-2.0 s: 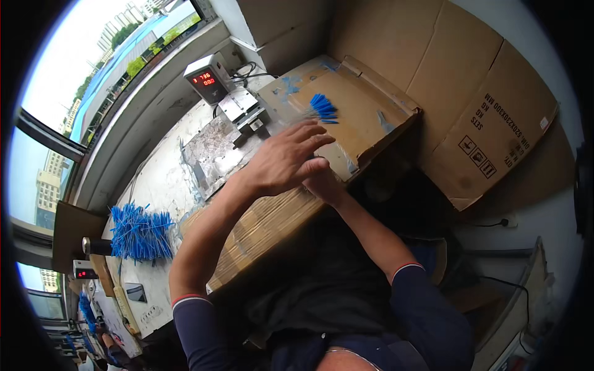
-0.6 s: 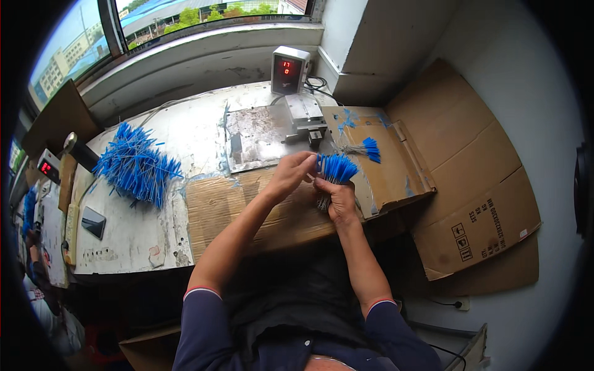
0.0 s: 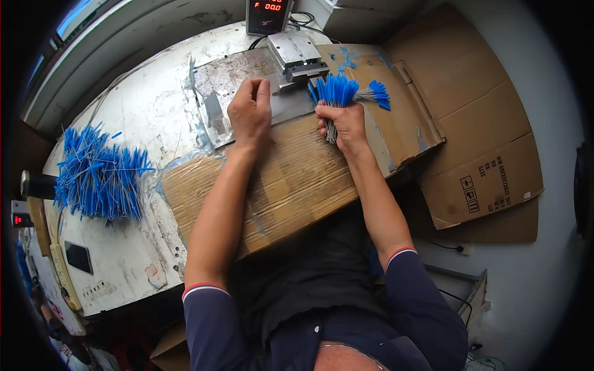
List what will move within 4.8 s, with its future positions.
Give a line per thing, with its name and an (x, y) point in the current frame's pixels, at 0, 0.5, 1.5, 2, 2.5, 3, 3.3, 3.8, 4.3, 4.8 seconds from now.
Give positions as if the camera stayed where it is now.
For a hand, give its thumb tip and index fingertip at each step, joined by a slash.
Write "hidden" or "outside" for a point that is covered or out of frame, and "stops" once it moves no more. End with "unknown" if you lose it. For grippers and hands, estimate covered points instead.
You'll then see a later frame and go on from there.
small bunch of blue-tipped wires: hidden hidden hidden (290, 73) (297, 86) (297, 87) (291, 77) (293, 72) (301, 84) (300, 83)
left hand: (264, 81)/(263, 84) (269, 82)/(264, 81) (284, 97)/(281, 95) (275, 87)/(272, 86) (284, 94)/(281, 93) (283, 96)/(281, 94) (277, 90)/(275, 90) (277, 86)/(273, 84) (287, 93)/(283, 92) (282, 94)/(279, 95)
right hand: (318, 109)/(322, 109) (313, 101)/(317, 102) (323, 109)/(325, 106) (316, 100)/(320, 101) (323, 98)/(324, 98) (324, 107)/(326, 106) (316, 106)/(321, 105) (313, 97)/(317, 99) (321, 101)/(324, 101) (316, 104)/(321, 107)

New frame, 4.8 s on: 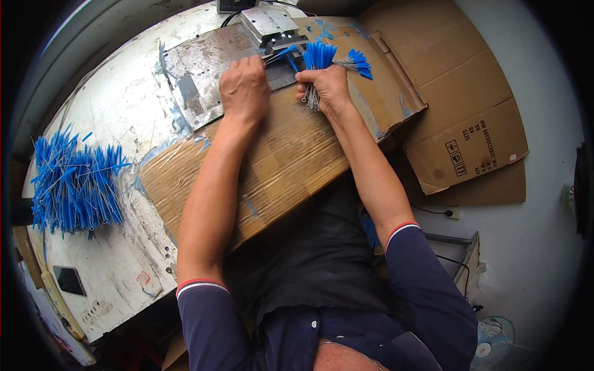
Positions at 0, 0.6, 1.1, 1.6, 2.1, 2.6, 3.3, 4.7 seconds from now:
large bundle of blue-tipped wires: (317, 66) (315, 60) (326, 69) (319, 70) (306, 73) (317, 75) (310, 62) (313, 59)
small bunch of blue-tipped wires: (279, 54) (278, 40) (283, 51) (270, 36) (285, 38) (280, 37) (236, 36) (264, 41)
left hand: (261, 66)/(258, 67) (259, 56)/(253, 57) (267, 63)/(262, 63) (262, 59)/(258, 60) (280, 62)/(277, 58) (276, 61)/(275, 59) (243, 50)/(244, 48) (252, 55)/(245, 61)
right hand: (298, 74)/(303, 77) (295, 66)/(300, 70) (307, 73)/(309, 69) (300, 79)/(304, 68) (288, 80)/(294, 72) (296, 81)/(299, 77) (292, 66)/(296, 66) (293, 69)/(297, 69)

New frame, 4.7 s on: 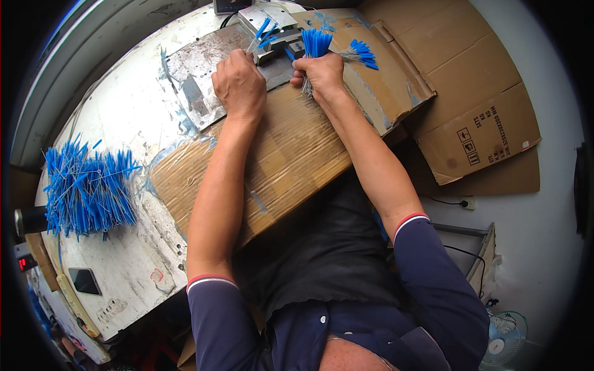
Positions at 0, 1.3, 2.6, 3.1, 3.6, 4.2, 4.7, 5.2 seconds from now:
large bundle of blue-tipped wires: (315, 53) (331, 58) (324, 49) (303, 66) (316, 64) (314, 58) (319, 59) (320, 63)
small bunch of blue-tipped wires: (263, 38) (281, 42) (274, 39) (269, 40) (248, 33) (232, 37) (270, 46) (278, 52)
left hand: (252, 53)/(246, 59) (266, 62)/(262, 64) (273, 60)/(276, 63) (277, 55)/(274, 61) (257, 46)/(260, 50) (237, 47)/(244, 51) (261, 59)/(258, 64) (261, 66)/(259, 70)
right hand: (295, 64)/(299, 63) (314, 54)/(317, 57) (311, 47)/(306, 48) (286, 71)/(290, 66) (295, 73)/(299, 69) (294, 64)/(300, 65) (304, 59)/(307, 61) (303, 71)/(307, 70)

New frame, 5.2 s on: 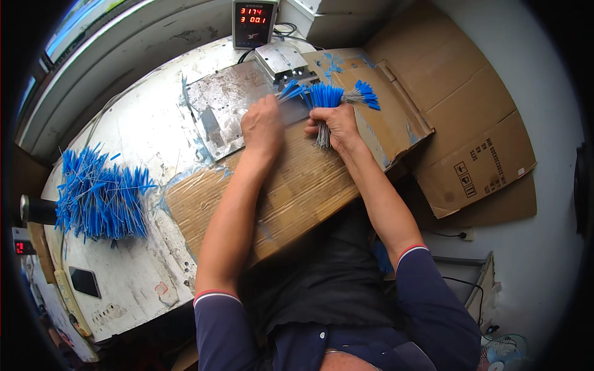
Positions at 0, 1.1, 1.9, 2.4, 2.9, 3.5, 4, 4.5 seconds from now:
large bundle of blue-tipped wires: (326, 105) (320, 100) (312, 106) (311, 106) (331, 96) (328, 98) (329, 98) (318, 100)
small bunch of blue-tipped wires: (289, 93) (285, 85) (260, 80) (280, 86) (294, 88) (299, 98) (295, 106) (287, 111)
left hand: (273, 104)/(271, 108) (276, 98)/(269, 102) (268, 96)/(269, 94) (288, 103)/(283, 104) (296, 107)/(295, 100) (303, 112)/(304, 113) (294, 124)/(292, 126) (284, 130)/(279, 128)
right hand: (311, 112)/(314, 111) (304, 99)/(309, 104) (297, 106)/(301, 109) (297, 106)/(299, 110) (317, 91)/(318, 90) (315, 98)/(317, 97) (314, 100)/(317, 100) (307, 99)/(307, 107)

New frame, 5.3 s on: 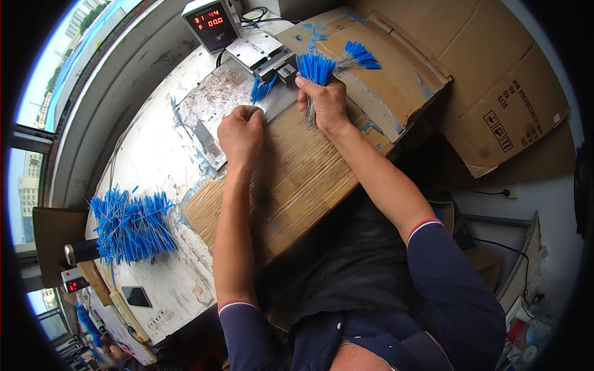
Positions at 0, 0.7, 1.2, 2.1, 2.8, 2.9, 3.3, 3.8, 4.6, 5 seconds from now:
small bunch of blue-tipped wires: (259, 94) (263, 92) (264, 92) (256, 86) (258, 102) (262, 101) (262, 95) (240, 87) (215, 93) (222, 94)
left hand: (260, 113)/(256, 115) (263, 111)/(258, 113) (263, 109)/(258, 111) (254, 100)/(250, 103) (260, 122)/(259, 124) (264, 122)/(263, 123) (272, 110)/(268, 112) (256, 86)/(261, 91) (225, 92)/(236, 90) (228, 93)/(236, 92)
right hand: (300, 79)/(301, 78) (297, 80)/(298, 79) (297, 80)/(298, 79) (299, 77)/(301, 79) (292, 83)/(293, 77) (292, 83)/(294, 79) (288, 88)/(288, 83) (301, 83)/(302, 83) (297, 94)/(303, 86) (291, 89)/(297, 82)

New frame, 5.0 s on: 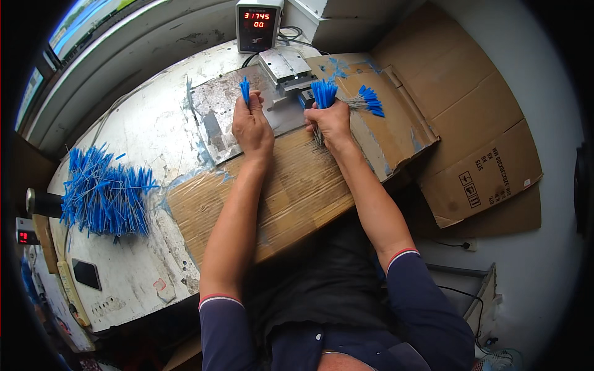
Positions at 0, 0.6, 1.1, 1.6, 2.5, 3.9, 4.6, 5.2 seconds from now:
large bundle of blue-tipped wires: (323, 102) (331, 108) (330, 110) (314, 113) (321, 105) (320, 101) (327, 108) (331, 109)
small bunch of blue-tipped wires: (246, 93) (285, 97) (294, 102) (282, 88) (252, 93) (269, 93) (284, 97) (288, 99)
left hand: (253, 95)/(258, 96) (275, 110)/(275, 111) (280, 112)/(280, 111) (288, 99)/(283, 97) (256, 94)/(253, 95) (264, 105)/(262, 101) (272, 108)/(272, 103) (275, 110)/(274, 106)
right hand: (306, 111)/(313, 107) (316, 112)/(318, 110) (315, 115)/(317, 111) (299, 118)/(302, 115) (308, 110)/(310, 112) (306, 113)/(311, 112) (312, 109)/(317, 108) (314, 114)/(318, 110)

